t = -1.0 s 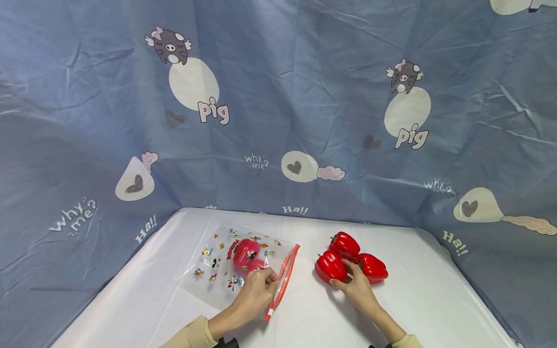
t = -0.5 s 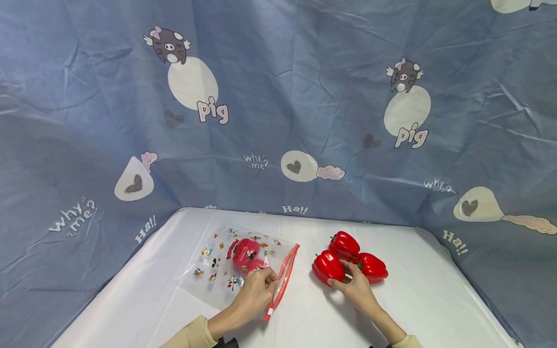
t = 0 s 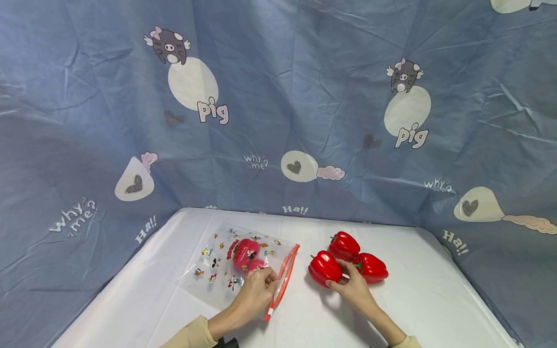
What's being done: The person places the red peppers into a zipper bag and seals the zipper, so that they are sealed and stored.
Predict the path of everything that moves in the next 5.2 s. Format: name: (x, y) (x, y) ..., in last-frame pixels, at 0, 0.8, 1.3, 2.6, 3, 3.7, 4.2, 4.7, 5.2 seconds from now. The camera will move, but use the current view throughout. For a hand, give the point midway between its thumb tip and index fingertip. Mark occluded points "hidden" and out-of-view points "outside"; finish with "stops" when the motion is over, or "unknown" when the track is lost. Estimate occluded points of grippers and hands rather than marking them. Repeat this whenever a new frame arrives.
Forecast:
red bell pepper: (326, 269) (315, 272) (306, 278) (294, 284) (292, 288) (289, 286) (285, 285) (279, 286) (275, 287)
red bell pepper: (257, 270) (257, 270) (257, 270) (257, 270) (252, 271) (249, 272) (244, 271) (240, 272) (237, 274)
right hand: (326, 271) (316, 273) (306, 278) (294, 282) (292, 286) (288, 282) (284, 281) (281, 282) (275, 283)

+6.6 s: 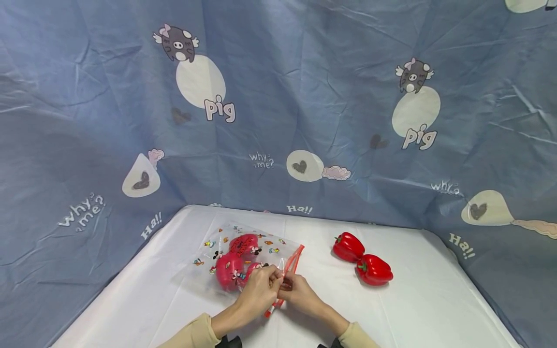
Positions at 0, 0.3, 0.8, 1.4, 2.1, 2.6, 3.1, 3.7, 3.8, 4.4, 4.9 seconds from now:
right hand: (266, 286) (267, 285) (272, 283) (282, 286) (306, 287) (318, 281) (335, 274) (355, 265) (359, 263) (373, 259) (379, 261)

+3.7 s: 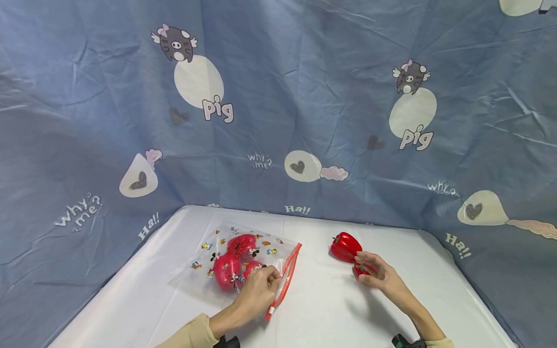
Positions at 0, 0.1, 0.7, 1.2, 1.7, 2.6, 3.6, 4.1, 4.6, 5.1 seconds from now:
red bell pepper: (370, 270) (370, 270) (370, 270) (370, 270) (370, 270) (371, 270) (369, 270) (368, 269) (363, 268) (359, 270)
right hand: (353, 265) (356, 263) (371, 259) (376, 261) (376, 264) (372, 268) (371, 268) (369, 268) (365, 266) (360, 267)

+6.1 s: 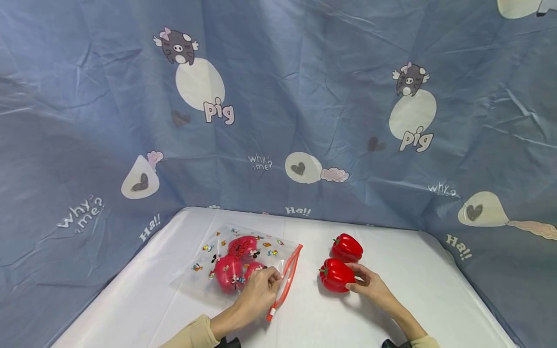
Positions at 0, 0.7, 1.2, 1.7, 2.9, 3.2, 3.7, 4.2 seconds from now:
red bell pepper: (254, 276) (254, 276) (254, 276) (254, 276) (242, 275) (241, 276) (237, 276) (233, 275)
red bell pepper: (337, 276) (316, 278) (304, 277) (294, 281) (284, 286) (282, 286) (277, 286) (264, 281)
red bell pepper: (228, 273) (228, 273) (228, 273) (228, 273) (218, 265) (216, 264) stops
right hand: (339, 274) (318, 276) (305, 275) (294, 278) (282, 282) (283, 282) (276, 285) (270, 287)

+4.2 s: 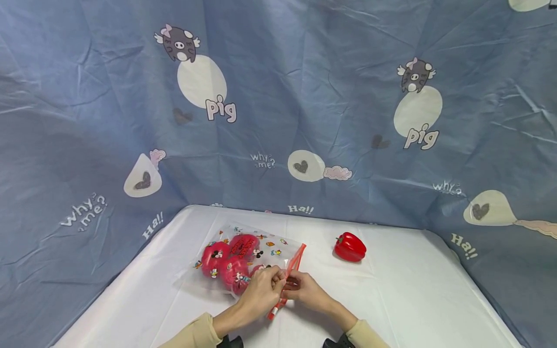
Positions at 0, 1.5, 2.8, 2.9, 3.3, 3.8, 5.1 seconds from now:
right hand: (272, 286) (284, 281) (308, 273) (311, 272) (322, 265) (333, 258) (355, 245)

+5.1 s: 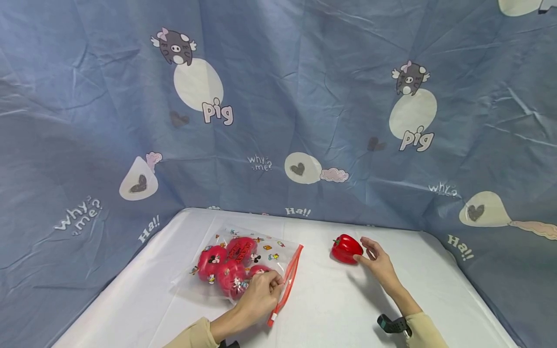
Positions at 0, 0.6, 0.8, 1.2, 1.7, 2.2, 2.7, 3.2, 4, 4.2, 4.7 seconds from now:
red bell pepper: (347, 249) (348, 249) (348, 249) (348, 249) (348, 251) (346, 254) (342, 256) (333, 260) (316, 271) (314, 273) (306, 276)
right hand: (352, 247) (352, 248) (351, 249) (349, 251) (350, 252) (348, 255) (343, 257) (335, 261) (318, 270) (315, 272) (307, 275)

